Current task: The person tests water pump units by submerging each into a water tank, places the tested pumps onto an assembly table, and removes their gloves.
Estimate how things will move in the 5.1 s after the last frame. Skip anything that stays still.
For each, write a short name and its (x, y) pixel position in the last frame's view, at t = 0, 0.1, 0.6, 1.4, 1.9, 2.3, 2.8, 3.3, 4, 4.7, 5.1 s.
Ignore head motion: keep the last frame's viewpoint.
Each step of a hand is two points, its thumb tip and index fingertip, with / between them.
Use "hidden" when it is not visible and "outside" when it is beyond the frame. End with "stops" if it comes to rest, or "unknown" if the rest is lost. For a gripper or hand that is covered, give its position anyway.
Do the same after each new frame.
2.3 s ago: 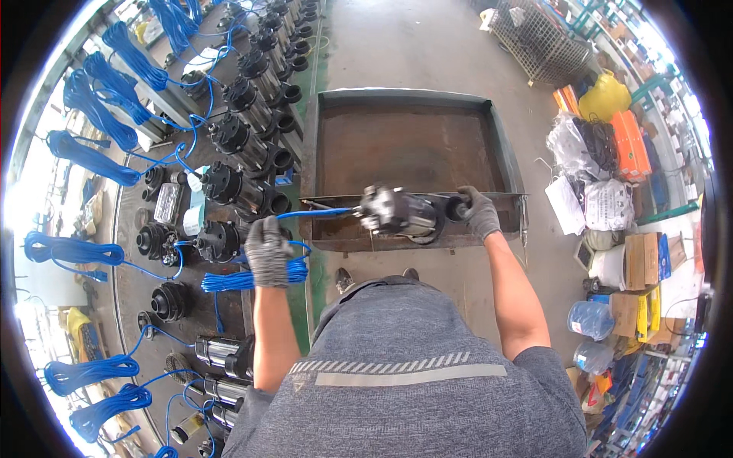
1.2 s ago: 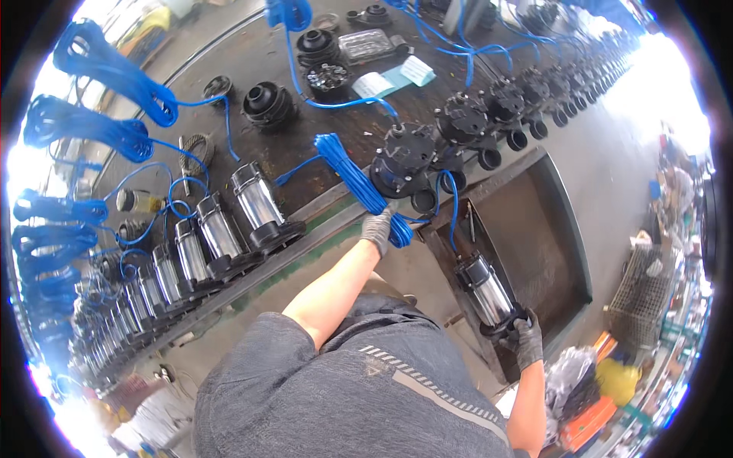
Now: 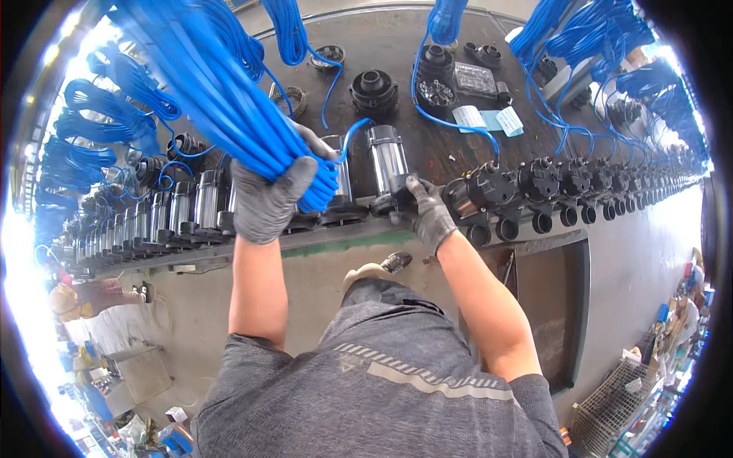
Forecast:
steel and black water pump: (481, 192) (481, 192) (481, 192) (481, 192) (481, 192) (481, 192) (507, 235) (502, 340) (495, 337) stops
coiled blue power cable: (235, 97) (264, 90) (346, 38) outside outside outside stops
coiled blue power cable: (447, 19) (447, 19) (447, 19) (447, 19) (447, 19) (447, 19) (447, 19) (447, 19) (447, 19) outside (465, 39)
left hand: (315, 162)/(301, 125) (337, 161)/(325, 139) (372, 130)/(359, 109) (367, 16)/(389, 13) (349, 26)/(340, 21) (475, 164)/(470, 165) (521, 199)/(513, 220) (551, 292)/(524, 314) (489, 146)/(484, 143) (478, 25)/(461, 3) (499, 133)/(488, 100)
right hand: (409, 180)/(409, 182) (420, 191)/(420, 189) (490, 317)/(487, 315) (486, 335)/(484, 331) (489, 345)/(486, 341) (472, 360)/(469, 358) (466, 361)/(461, 358) (494, 370)/(506, 361) (504, 381)/(512, 370) stops

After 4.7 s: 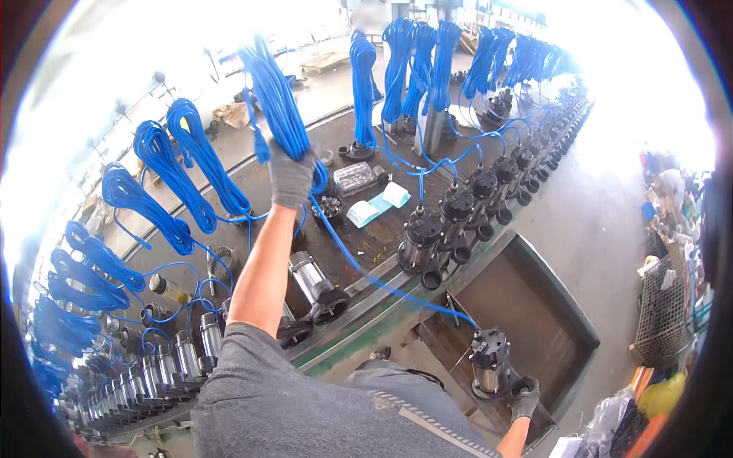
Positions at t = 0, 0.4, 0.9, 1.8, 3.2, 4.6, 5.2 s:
steel and black water pump: (493, 364) (492, 366) (487, 367) (481, 372) (478, 362) (472, 357) (471, 356)
coiled blue power cable: (278, 109) (301, 168) (379, 240) stops
left hand: (311, 147)/(294, 138) (339, 223)/(329, 204) (433, 309)/(434, 294) (445, 328)/(445, 322) (456, 352)/(451, 335) stops
right hand: (522, 390)/(523, 376) (521, 395)/(524, 379) (524, 388)/(524, 378) (513, 380)/(522, 378) (504, 406)/(504, 403) (509, 400)/(500, 399) (520, 395)/(503, 397)

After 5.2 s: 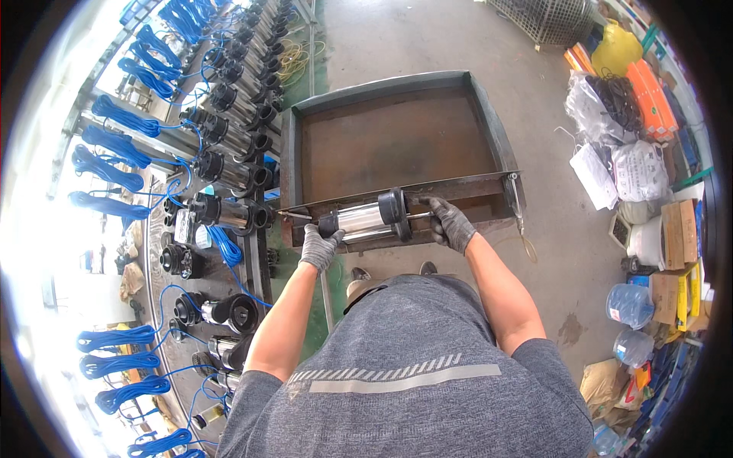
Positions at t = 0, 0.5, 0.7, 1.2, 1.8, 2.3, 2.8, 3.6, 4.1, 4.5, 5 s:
metal wrench: (517, 205) (517, 205) (517, 205) (517, 205) (517, 205) (517, 205) (517, 205) (515, 202) (504, 194) (459, 242) (456, 241)
right hand: (435, 195)/(424, 214) (431, 201)/(434, 203) (431, 208)/(428, 212) (438, 208)/(431, 201) (427, 222)/(430, 209) (428, 220)/(422, 201) (423, 213)/(428, 209) (514, 214)/(532, 210) (494, 176)/(502, 175) (454, 202)/(449, 211) (452, 202)/(446, 210)

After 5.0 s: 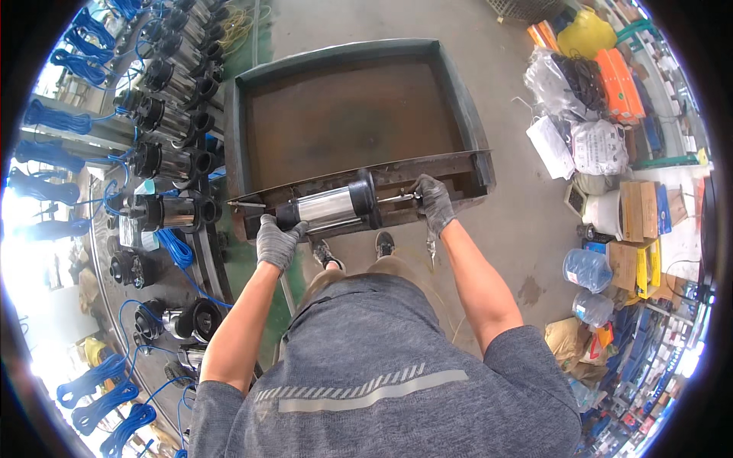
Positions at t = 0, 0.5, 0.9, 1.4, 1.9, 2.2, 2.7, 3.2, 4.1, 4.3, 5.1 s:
metal wrench: (427, 223) (428, 222) (488, 175) (485, 167) (486, 181) stops
metal tube fitting: (247, 205) (247, 205) (247, 205) (247, 205) (257, 203) (253, 205) (253, 216) (263, 226) (275, 224) stops
left hand: (305, 225)/(282, 223) (304, 225)/(284, 220) (306, 224)/(285, 219) (286, 218)/(273, 218) (252, 198)/(251, 199) (255, 204)/(251, 200) (259, 216)/(254, 213) (262, 221)/(268, 226) (277, 235)/(271, 219) (271, 227)/(272, 211) (272, 225)/(270, 204)
right hand: (419, 180)/(413, 189) (417, 186)/(414, 187) (488, 164)/(489, 165) (474, 145)/(481, 139) (348, 164)/(356, 160) (352, 165)/(359, 161) (356, 164)/(362, 163) (356, 163)/(362, 162) (350, 168)/(357, 168) stops

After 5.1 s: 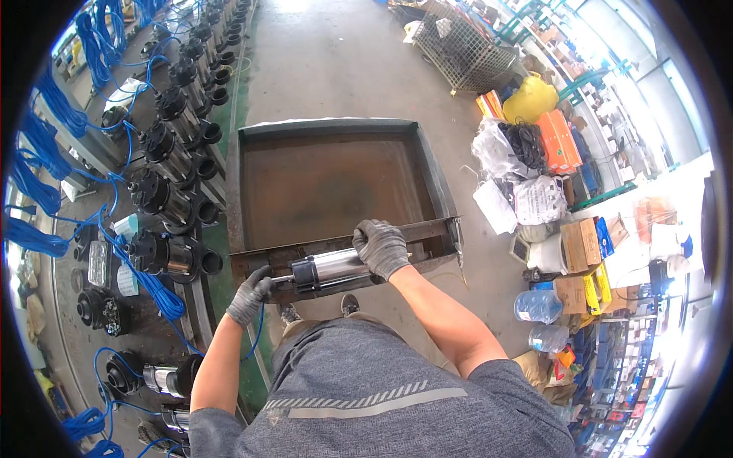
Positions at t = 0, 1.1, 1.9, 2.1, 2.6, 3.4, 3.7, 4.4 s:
metal wrench: (458, 240) (458, 240) (458, 240) (458, 240) (458, 240) (451, 235) (344, 278) (253, 325)
left hand: (273, 282)/(267, 262) (274, 289)/(267, 273) (271, 286)/(267, 276) (271, 291)/(266, 277) (264, 284)/(254, 285) (249, 294)/(242, 281) (333, 269)/(329, 252) (229, 280)/(232, 290)
right hand: (358, 233)/(362, 232) (357, 234)/(361, 233) (356, 233)/(361, 232) (356, 234)/(361, 233) (352, 233)/(358, 233) (441, 240)/(435, 245) (347, 284)/(341, 287) (349, 249)/(349, 244)

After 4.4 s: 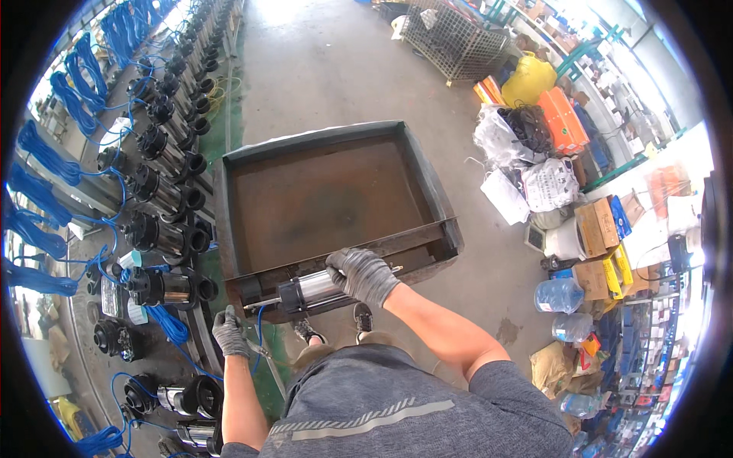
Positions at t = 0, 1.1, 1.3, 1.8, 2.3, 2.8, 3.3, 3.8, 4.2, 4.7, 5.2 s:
steel and black water pump: (321, 287) (322, 288) (322, 288) (322, 288) (331, 284) (331, 284) (328, 285) (321, 268) (328, 219) (314, 227) (314, 222)
metal wrench: (252, 346) (251, 341) (252, 341) (277, 316) (442, 254) (457, 242) (447, 252) (447, 252) (447, 252) hidden hidden
metal tube fitting: (262, 305) (268, 304) (268, 305) (265, 304) (265, 304) (265, 304) (265, 304) (261, 280) (284, 227) (274, 238) (270, 235)
left hand: (228, 303)/(232, 313) (252, 296)/(249, 308) (252, 296)/(249, 308) (243, 285)/(242, 287) (330, 294)/(331, 283) (254, 352)/(252, 350) (275, 336)/(273, 336) (205, 333)/(206, 339) (251, 264)/(249, 265) (257, 243)/(258, 253) (256, 249)/(254, 257)
right hand: (332, 268)/(333, 262) (338, 273)/(338, 262) (337, 272)/(338, 261) (344, 297)/(339, 285) (446, 289)/(453, 284) (456, 257)/(462, 252) (383, 270)/(382, 252) (382, 229)/(379, 230) (368, 196)/(372, 190) (345, 206)/(343, 199) (360, 211)/(353, 196)

